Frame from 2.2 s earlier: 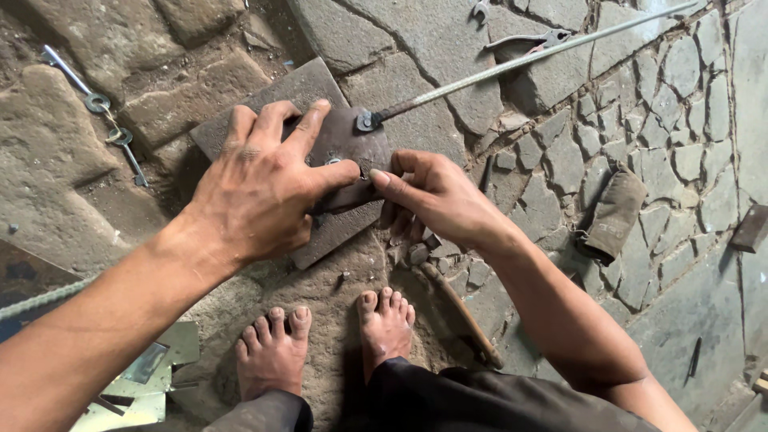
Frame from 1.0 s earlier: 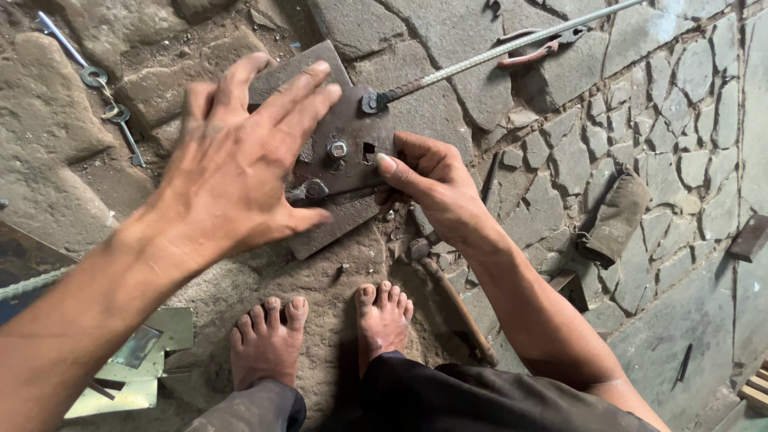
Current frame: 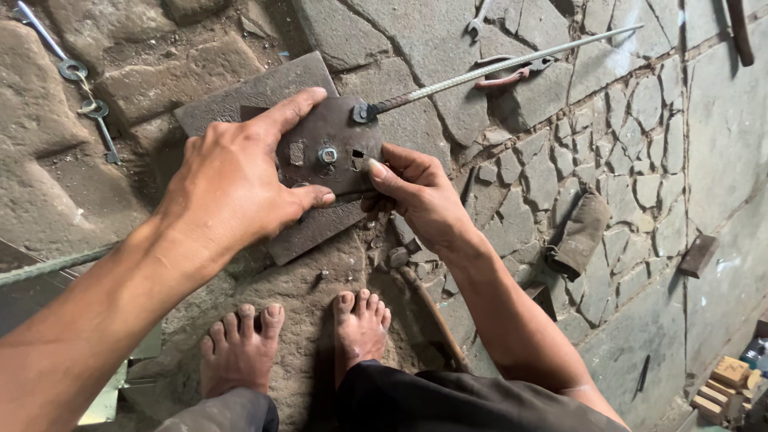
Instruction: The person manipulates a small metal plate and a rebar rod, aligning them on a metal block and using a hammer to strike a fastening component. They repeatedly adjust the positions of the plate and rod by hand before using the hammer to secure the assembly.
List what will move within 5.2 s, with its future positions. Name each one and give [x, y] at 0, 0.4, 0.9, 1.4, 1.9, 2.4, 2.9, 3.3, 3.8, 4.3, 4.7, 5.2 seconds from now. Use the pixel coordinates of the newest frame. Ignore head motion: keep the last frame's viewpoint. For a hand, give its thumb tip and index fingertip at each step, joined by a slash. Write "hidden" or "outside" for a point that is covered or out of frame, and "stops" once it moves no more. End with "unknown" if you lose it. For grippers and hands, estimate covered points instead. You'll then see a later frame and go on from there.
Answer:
ball-peen hammer with wooden handle: [426, 300] [423, 291] [472, 264] [445, 238] [430, 218] [497, 262] [423, 231] [422, 234] [468, 239] [423, 226] [438, 238] [422, 225]
left hand: [329, 200]/[312, 93] [333, 201]/[315, 93] [330, 202]/[315, 96] [326, 194]/[319, 92] [319, 200]/[315, 98] [328, 198]/[316, 94] [321, 191]/[315, 87] [307, 203]/[313, 99] [293, 196]/[311, 99] stops
right hand: [353, 144]/[328, 125] [403, 267]/[426, 232] [485, 301]/[480, 261] [469, 282]/[462, 235] [476, 277]/[469, 230] [470, 277]/[461, 227] [458, 277]/[448, 224] [458, 282]/[450, 228] [484, 277]/[475, 236] [467, 280]/[460, 235] [469, 282]/[457, 237] [478, 279]/[458, 235]

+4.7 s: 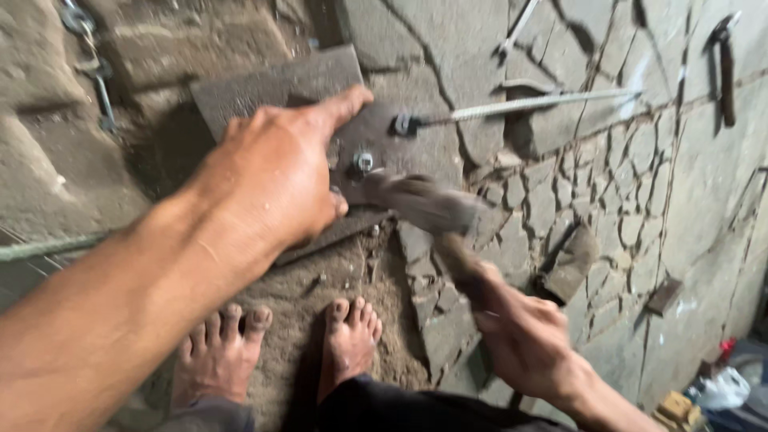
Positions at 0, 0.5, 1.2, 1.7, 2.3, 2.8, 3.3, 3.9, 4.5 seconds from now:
ball-peen hammer with wooden handle: [466, 266] [446, 248] [456, 245] [450, 245] [472, 251] [650, 260] [745, 244] [690, 304] [460, 237]
left hand: [314, 195]/[349, 94] [310, 197]/[353, 95] [304, 197]/[349, 97] [298, 193]/[353, 96] [309, 200]/[347, 94] [334, 215]/[345, 103] [324, 202]/[344, 105] [306, 195]/[349, 92] [303, 177]/[356, 98]
right hand: [481, 311]/[478, 265] [488, 309]/[475, 262] [489, 301]/[483, 249] [501, 303]/[488, 246] [507, 290]/[504, 234] [592, 236]/[586, 214] outside/[745, 297] [627, 319]/[612, 274] [490, 284]/[481, 236]

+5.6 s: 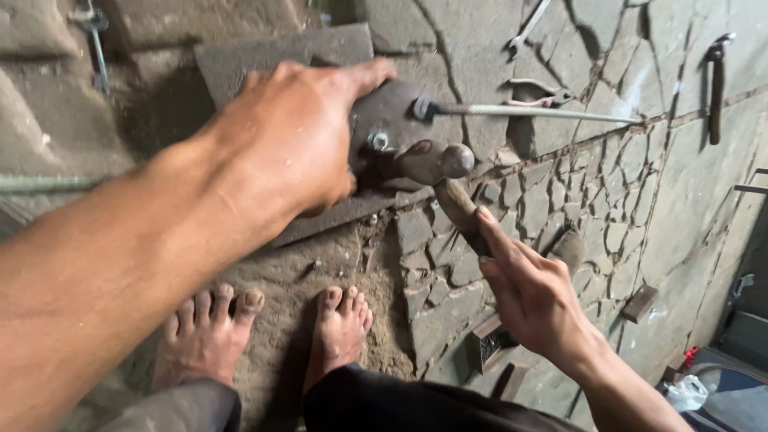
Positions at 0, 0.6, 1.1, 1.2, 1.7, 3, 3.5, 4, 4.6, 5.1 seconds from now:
ball-peen hammer with wooden handle: [468, 221] [453, 225] [521, 276] [455, 217] [535, 263] [589, 229] [589, 257] [489, 256] [470, 235] [496, 264]
left hand: [309, 163]/[380, 68] [303, 158]/[374, 68] [310, 175]/[374, 74] [301, 170]/[367, 77] [328, 181]/[371, 74] [299, 150]/[369, 87] [314, 137]/[378, 78] [328, 128]/[384, 70] [319, 136]/[385, 62] [302, 161]/[365, 82]
right hand: [503, 278]/[495, 229] [488, 282]/[481, 229] [515, 284]/[506, 243] [497, 285]/[489, 232] [535, 289]/[541, 246] [561, 202]/[544, 216] [522, 261]/[525, 235] [492, 279]/[493, 234] [500, 280]/[505, 235] [495, 276]/[495, 230]

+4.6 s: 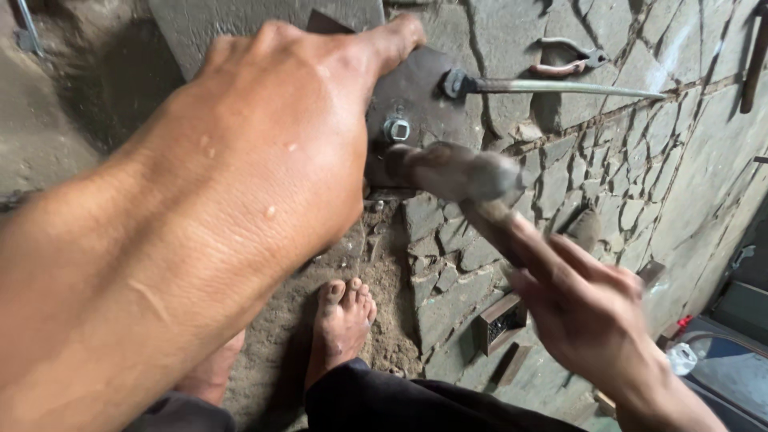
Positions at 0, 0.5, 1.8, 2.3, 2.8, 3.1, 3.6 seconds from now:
ball-peen hammer with wooden handle: [498, 230] [530, 267] [530, 249] [519, 251] [491, 212] [498, 216] [471, 218]
left hand: [318, 112]/[406, 10] [298, 146]/[377, 37] [296, 141]/[378, 31] [310, 144]/[378, 23] [302, 148]/[379, 16] [289, 147]/[372, 27] [288, 144]/[379, 24]
right hand: [531, 283]/[541, 232] [527, 279]/[531, 228] [528, 276]/[529, 221] [535, 284]/[542, 235] [525, 279]/[532, 219] [524, 279]/[529, 219] [514, 276]/[509, 227]

